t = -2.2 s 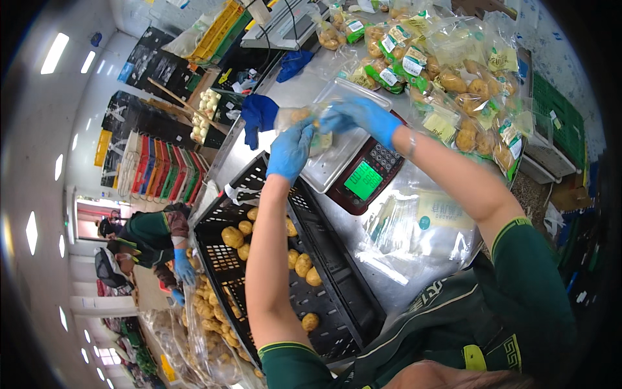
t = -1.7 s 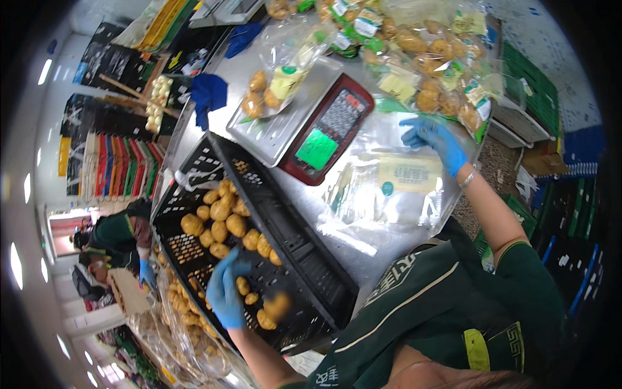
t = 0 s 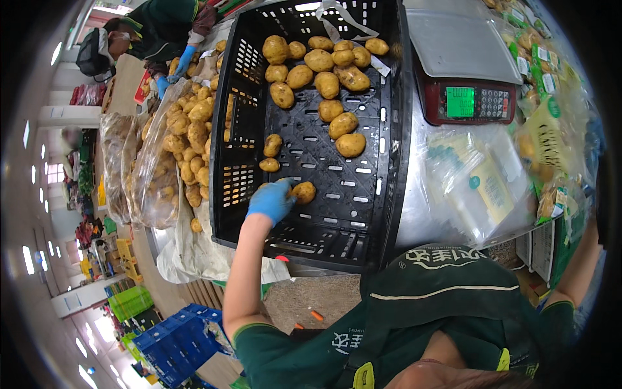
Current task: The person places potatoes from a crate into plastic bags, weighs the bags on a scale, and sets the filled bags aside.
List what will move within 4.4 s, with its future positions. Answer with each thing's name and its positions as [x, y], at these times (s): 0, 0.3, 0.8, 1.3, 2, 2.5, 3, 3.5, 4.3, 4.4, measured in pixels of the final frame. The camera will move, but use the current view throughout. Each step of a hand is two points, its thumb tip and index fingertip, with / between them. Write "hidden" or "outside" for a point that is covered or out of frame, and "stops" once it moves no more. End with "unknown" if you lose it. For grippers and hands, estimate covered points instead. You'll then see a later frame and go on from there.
clear printed potato bag: [549, 156] [516, 205] [532, 223] [554, 210] [546, 181] stops
clear printed potato bag: [478, 187] [478, 187] [478, 187] [478, 187] [478, 187] [475, 176] [474, 166] [472, 168] [442, 168] [441, 167]
yellow potato: [303, 193] [318, 193] [547, 238] hidden hidden hidden hidden hidden hidden hidden
oval yellow potato: [350, 145] [350, 145] [350, 145] [350, 145] [350, 145] [350, 145] [359, 151] [358, 148] [451, 177] [451, 179]
left hand: [292, 199]/[290, 181] [306, 205]/[300, 185] [515, 244]/[521, 205] [530, 177]/[545, 161] [334, 187]/[336, 175] [312, 183]/[309, 167] [357, 157]/[363, 139] [332, 135]/[389, 152] [461, 199]/[432, 188] [460, 203]/[434, 188]
right hand: [594, 140]/[590, 134] [537, 200]/[535, 193] [535, 221]/[532, 223] [580, 219]/[581, 216] [516, 208]/[527, 201] [515, 184]/[513, 180] [477, 179]/[477, 174] [459, 191]/[451, 170] [473, 205]/[469, 172] [476, 207]/[473, 174]

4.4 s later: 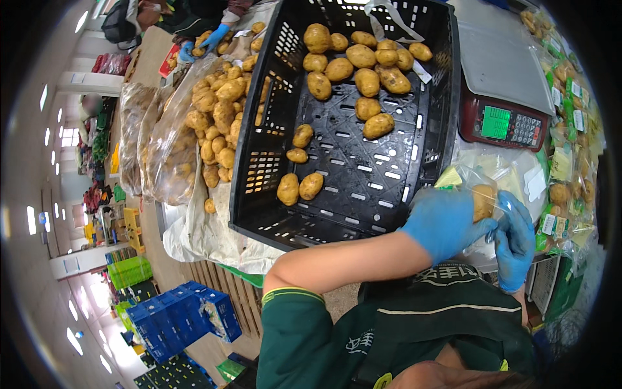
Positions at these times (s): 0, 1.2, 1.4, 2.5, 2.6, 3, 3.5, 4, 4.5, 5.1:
clear printed potato bag: [478, 190] [472, 193] [471, 197] [461, 209] [459, 210] [460, 210] [465, 208] [509, 172] [537, 45] [541, 42]
spotted oval potato: [378, 125] [473, 194] hidden hidden hidden hidden hidden hidden hidden hidden
egg-shaped yellow potato: [288, 189] [288, 189] [288, 189] [396, 236] [398, 239] [449, 257] [475, 251] hidden hidden hidden
left hand: [487, 228]/[464, 208] [467, 215]/[481, 178] [468, 257]/[486, 232] [324, 220]/[408, 170] [333, 211]/[416, 176] [380, 254]/[436, 178] [432, 250]/[465, 195] [497, 203]/[493, 148] [424, 180]/[428, 159] [417, 188]/[426, 162]
right hand: [500, 233]/[504, 200] [487, 216]/[492, 174] [509, 215]/[519, 170] [485, 225]/[486, 183] [484, 227]/[486, 185] [484, 228]/[484, 187] [485, 228]/[484, 187] [549, 177]/[551, 131] unknown

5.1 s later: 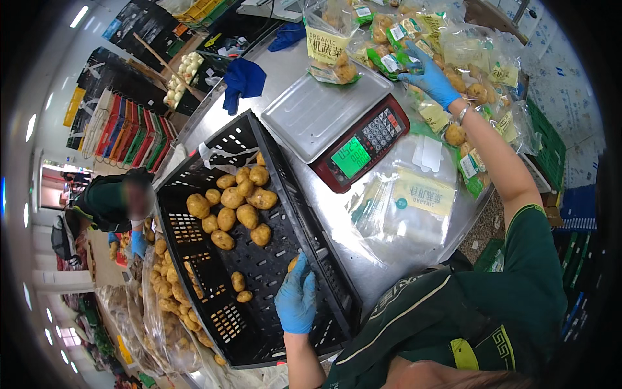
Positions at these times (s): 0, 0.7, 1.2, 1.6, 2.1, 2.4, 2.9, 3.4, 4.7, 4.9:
black plastic crate: [253, 243] [253, 243] [253, 243] [253, 243] [265, 256] [240, 289] [227, 292] [231, 285] [235, 297] [235, 297]
clear printed potato bag: [330, 47] [324, 28] [351, 35] hidden hidden hidden hidden hidden hidden hidden
large yellow potato: hidden hidden hidden hidden hidden hidden [263, 189] [263, 189] [348, 266] [348, 279]
tapered yellow potato: hidden hidden hidden hidden hidden hidden hidden [295, 315] [334, 296] [353, 306]
left hand: [311, 277]/[302, 257] [282, 303]/[281, 296] [285, 282]/[281, 273] [263, 292]/[250, 283] [213, 320]/[205, 321] [187, 359]/[178, 359] [233, 388]/[206, 381] [245, 380]/[218, 372] [310, 292]/[322, 276] [322, 289]/[340, 273]
right hand: [399, 76]/[405, 41] outside [382, 18]/[382, 19] [341, 212]/[324, 187] [326, 262]/[322, 228] [324, 316]/[320, 286] [283, 221]/[289, 207] [282, 228]/[288, 203] [361, 235]/[338, 254] [366, 270]/[345, 256]

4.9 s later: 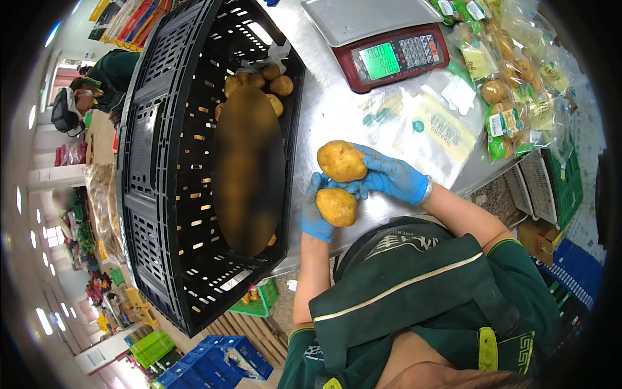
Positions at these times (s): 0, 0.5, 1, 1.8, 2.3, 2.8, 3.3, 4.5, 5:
clear printed potato bag: [428, 129] [428, 129] [428, 129] [420, 136] [429, 125] [399, 135] [385, 136] [377, 133] [353, 35]
large yellow potato: [342, 161] [326, 171] [319, 178] [342, 164] [340, 170] [327, 188] [348, 158] [367, 108] hidden
tapered yellow potato: [336, 207] [339, 216] [332, 220] [344, 208] [347, 216] [326, 234] [371, 208] [331, 172] hidden
left hand: [308, 178]/[333, 167] [307, 184]/[337, 168] [312, 193]/[332, 173] [315, 169]/[354, 158] [318, 178]/[344, 157] [298, 187]/[355, 169] [350, 168]/[360, 168] [335, 175]/[355, 142] [360, 154]/[351, 119]
right hand: [364, 164]/[345, 148] [346, 181]/[332, 147] [345, 179]/[325, 159] [437, 150]/[438, 149] [426, 141]/[428, 137] [365, 160]/[367, 156] [358, 177]/[351, 175] [376, 121]/[373, 123] outside

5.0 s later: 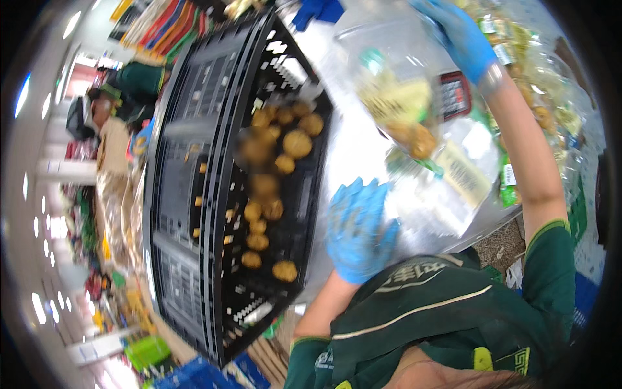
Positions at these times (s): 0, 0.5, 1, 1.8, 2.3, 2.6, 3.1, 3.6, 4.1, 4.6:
clear printed potato bag: [394, 92] [369, 27] [369, 27] [400, 82] [366, 212] [363, 217] [356, 224] [348, 225] [341, 223] [343, 220]
round yellow potato: [297, 143] [297, 143] [297, 143] [297, 143] [275, 189] [346, 255] hidden hidden hidden hidden
left hand: [391, 217]/[388, 188] [355, 224]/[355, 211] [384, 222]/[385, 209] [306, 164]/[291, 151] [259, 198]/[285, 166] [352, 268]/[351, 234] [354, 250]/[331, 223] [340, 241]/[330, 224] [353, 218]/[333, 194] [369, 216]/[353, 201]
right hand: [424, 11]/[415, 6] outside [324, 9]/outside [426, 19]/[410, 20] [373, 219]/[353, 196] [367, 254]/[344, 231] [380, 240]/[363, 214] [344, 275]/[323, 258] [379, 203]/[372, 175] [374, 203]/[370, 173]

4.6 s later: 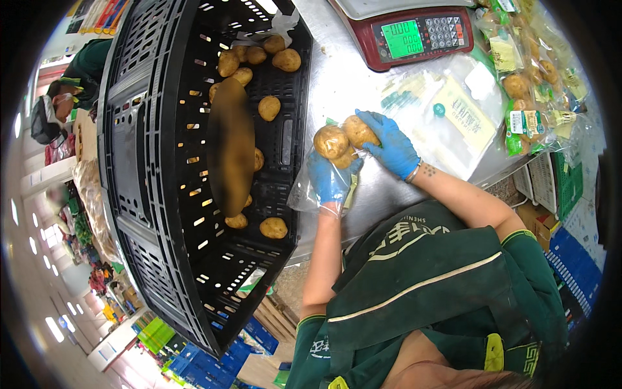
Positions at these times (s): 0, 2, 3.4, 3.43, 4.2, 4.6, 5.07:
clear printed potato bag: [332, 165] outside outside outside [329, 164] [329, 177] [374, 168]
dark-blemished potato: hidden hidden hidden hidden [237, 81] [241, 110] [325, 179]
yellow potato: [342, 158] [306, 211] [309, 193] [307, 193] [311, 197] [311, 197] hidden
left hand: [363, 160]/[342, 143] [310, 215]/[296, 193] [329, 192]/[301, 177] [327, 195]/[300, 179] [251, 86]/[230, 88] [278, 123]/[255, 103] [362, 181]/[314, 158]
right hand: [367, 145]/[360, 111] outside outside outside [343, 165]/[332, 161] [339, 171]/[328, 161] [351, 200]/[343, 113]

